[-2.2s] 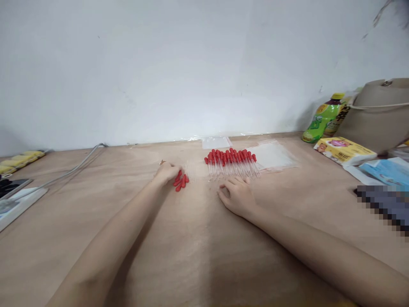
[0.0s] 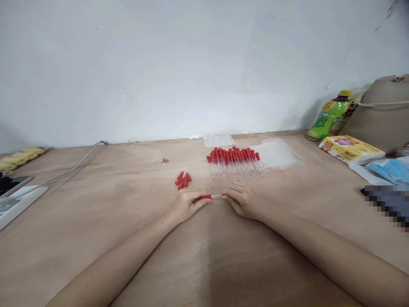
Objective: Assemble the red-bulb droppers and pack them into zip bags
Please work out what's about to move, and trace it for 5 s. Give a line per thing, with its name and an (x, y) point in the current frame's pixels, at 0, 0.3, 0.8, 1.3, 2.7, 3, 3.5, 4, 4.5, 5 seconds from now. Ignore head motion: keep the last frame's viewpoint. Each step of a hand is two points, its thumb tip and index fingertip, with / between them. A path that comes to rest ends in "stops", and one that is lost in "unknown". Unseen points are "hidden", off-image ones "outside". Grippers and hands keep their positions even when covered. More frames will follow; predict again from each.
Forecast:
red rubber bulb: (206, 197) (205, 199) (203, 194) (194, 158) (204, 159) stops
clear glass dropper tube: (218, 196) (218, 198) (216, 194) (202, 173) hidden hidden (207, 170) stops
red rubber bulb: hidden hidden hidden hidden (177, 176) (175, 166) (204, 190) (205, 190) (208, 196) (208, 198)
clear glass dropper tube: hidden hidden hidden hidden (196, 169) (198, 170) (220, 191) (219, 192) (218, 196) (220, 198)
left hand: (210, 201)/(212, 197) (210, 202)/(212, 200) (210, 198)/(210, 194) (201, 163)/(194, 155) (182, 174)/(180, 180) (176, 168)/(174, 170) (207, 193)/(210, 192) (209, 193)/(209, 190) (209, 197)/(213, 196) (211, 201)/(214, 199)
right hand: (225, 196)/(223, 199) (223, 198)/(222, 202) (218, 194)/(219, 203) (230, 190)/(227, 186) (198, 170)/(201, 172) (202, 168)/(204, 169) (231, 194)/(226, 192) (228, 196)/(223, 195) stops

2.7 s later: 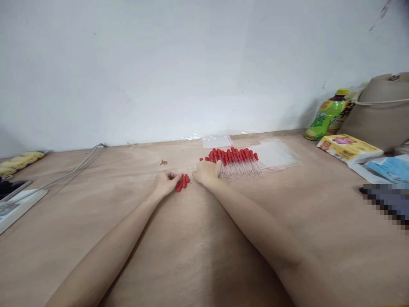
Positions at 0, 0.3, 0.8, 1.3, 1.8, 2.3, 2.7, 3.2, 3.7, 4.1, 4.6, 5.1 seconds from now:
red rubber bulb: (176, 177) (173, 168) (203, 191) (203, 191) (206, 197) (207, 200) (204, 201) (205, 203) (200, 189) (202, 200) (202, 201) (199, 192)
clear glass dropper tube: (195, 171) (197, 171) (219, 192) (217, 193) (217, 197) (218, 199) (217, 200) (216, 202) (214, 190) (216, 199) (215, 199) (212, 196)
left hand: (181, 175)/(179, 182) (174, 170)/(173, 171) (205, 194)/(209, 193) (208, 194)/(208, 191) (208, 198)/(211, 198) (209, 202)/(212, 200) (209, 204)/(212, 202) (210, 205)/(213, 203) (209, 192)/(205, 189) (211, 205)/(209, 199) (210, 205)/(209, 200) (207, 196)/(203, 194)
right hand: (197, 171)/(199, 173) (200, 169)/(203, 170) (230, 195)/(224, 193) (227, 197)/(222, 196) (227, 200)/(221, 200) (227, 197)/(222, 198) (222, 198)/(225, 205) (217, 198)/(222, 211) (219, 195)/(217, 195) (220, 197)/(219, 201) (218, 197)/(225, 210) (218, 199)/(219, 205)

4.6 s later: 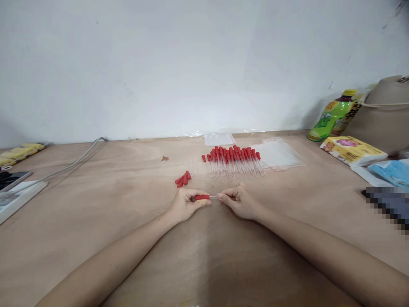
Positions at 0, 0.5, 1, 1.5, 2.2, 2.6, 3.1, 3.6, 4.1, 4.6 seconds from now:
red rubber bulb: (203, 198) (200, 189) (197, 147) (202, 156) hidden hidden hidden hidden hidden hidden
clear glass dropper tube: (216, 197) (213, 194) (196, 161) (205, 167) hidden hidden hidden hidden hidden hidden
red rubber bulb: hidden hidden hidden hidden (177, 180) (175, 177) (207, 195) (205, 189) (210, 199) (206, 200)
clear glass dropper tube: hidden hidden hidden hidden (194, 170) (207, 168) (226, 183) (219, 191) (220, 198) (220, 200)
left hand: (211, 203)/(210, 198) (208, 194)/(203, 191) (205, 151)/(200, 148) (192, 154)/(189, 156) (191, 182)/(180, 180) (184, 176)/(179, 177) (208, 199)/(211, 193) (207, 191)/(208, 191) (210, 199)/(214, 200) (212, 203)/(213, 201)
right hand: (218, 195)/(225, 207) (218, 196)/(219, 202) (228, 190)/(225, 182) (228, 191)/(225, 189) (196, 167)/(199, 170) (210, 168)/(210, 169) (236, 187)/(230, 185) (227, 195)/(222, 194) (227, 197)/(220, 198) (227, 198)/(222, 199)

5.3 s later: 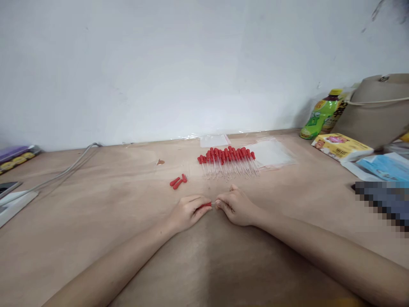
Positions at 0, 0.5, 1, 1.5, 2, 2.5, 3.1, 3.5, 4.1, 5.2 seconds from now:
red rubber bulb: (206, 206) (185, 176) (203, 151) hidden hidden hidden hidden hidden hidden hidden
clear glass dropper tube: (217, 204) (202, 186) (206, 165) hidden hidden hidden hidden hidden hidden hidden
red rubber bulb: (174, 182) (174, 182) (174, 182) (174, 182) (173, 181) (174, 175) (179, 182) (177, 183) (187, 183) (203, 187)
clear glass dropper tube: hidden hidden hidden hidden (188, 171) (191, 173) (191, 187) (185, 189) (222, 171) (217, 186)
left hand: (209, 208)/(213, 205) (194, 178)/(187, 174) (209, 155)/(205, 149) (180, 169)/(179, 170) (177, 180)/(176, 183) (173, 179)/(172, 180) (183, 182)/(183, 185) (181, 181)/(181, 183) (183, 185)/(186, 183) (205, 190)/(207, 188)
right hand: (218, 203)/(219, 211) (214, 203)/(208, 191) (226, 196)/(224, 196) (224, 192)/(226, 196) (190, 166)/(194, 170) (200, 170)/(201, 171) (195, 189)/(199, 189) (181, 188)/(187, 190) (222, 174)/(222, 172) (223, 189)/(219, 189)

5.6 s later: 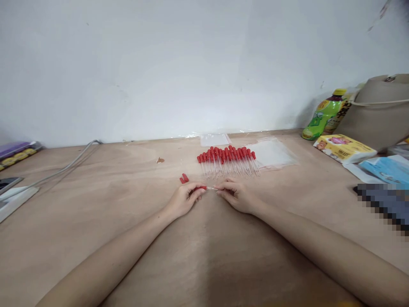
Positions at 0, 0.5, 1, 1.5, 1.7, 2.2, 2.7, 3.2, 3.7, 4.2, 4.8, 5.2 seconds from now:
red rubber bulb: (202, 188) (204, 195) (201, 193) (202, 196) (201, 196) (196, 186) (190, 155) (195, 161) stops
clear glass dropper tube: (214, 188) (215, 193) (215, 193) (215, 195) (214, 195) (210, 190) (194, 170) (199, 171) stops
red rubber bulb: (182, 180) (182, 180) (182, 180) (182, 180) (182, 180) (182, 180) (182, 180) (182, 180) (182, 182) (176, 181) (187, 184) (200, 188)
clear glass dropper tube: hidden hidden hidden hidden hidden hidden hidden hidden hidden (185, 170) (209, 171) (215, 183)
left hand: (203, 190)/(206, 189) (207, 196)/(210, 196) (205, 196)/(207, 192) (207, 199)/(209, 193) (208, 199)/(209, 194) (206, 190)/(206, 183) (199, 161)/(191, 153) (200, 157)/(192, 152) (183, 178)/(176, 180) (181, 184)/(175, 179) (190, 186)/(191, 185) (204, 192)/(205, 191)
right hand: (218, 192)/(213, 190) (219, 193)/(213, 193) (222, 193)/(221, 195) (220, 194)/(220, 197) (218, 193)/(218, 198) (214, 190)/(214, 200) (227, 186)/(224, 182) (226, 187)/(224, 183) (208, 183)/(210, 186) (185, 167)/(188, 168) (213, 174)/(213, 174) (225, 189)/(221, 188)

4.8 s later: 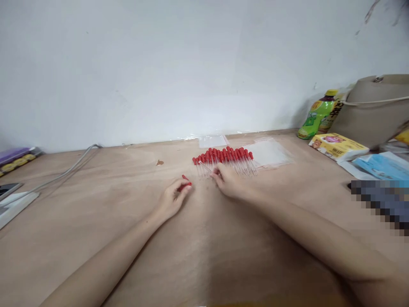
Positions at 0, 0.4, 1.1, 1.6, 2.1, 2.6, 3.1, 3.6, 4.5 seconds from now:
red rubber bulb: (187, 185) (199, 189) (200, 190) (204, 200) (202, 202) (201, 197) (187, 158) (195, 162) (193, 161)
clear glass dropper tube: (208, 172) (215, 183) (214, 190) (215, 198) (216, 200) (213, 197) (194, 177) (198, 171) (197, 170)
left hand: (190, 187)/(191, 186) (204, 193)/(205, 191) (204, 194)/(206, 191) (206, 201)/(209, 204) (209, 204)/(209, 205) (207, 198)/(208, 196) (195, 163)/(189, 159) (199, 158)/(192, 154) (184, 177)/(182, 170)
right hand: (213, 174)/(212, 175) (224, 189)/(220, 188) (220, 193)/(217, 192) (221, 197)/(216, 197) (219, 198)/(219, 202) (214, 194)/(216, 204) (224, 189)/(221, 183) (230, 185)/(226, 182) (199, 181)/(204, 185)

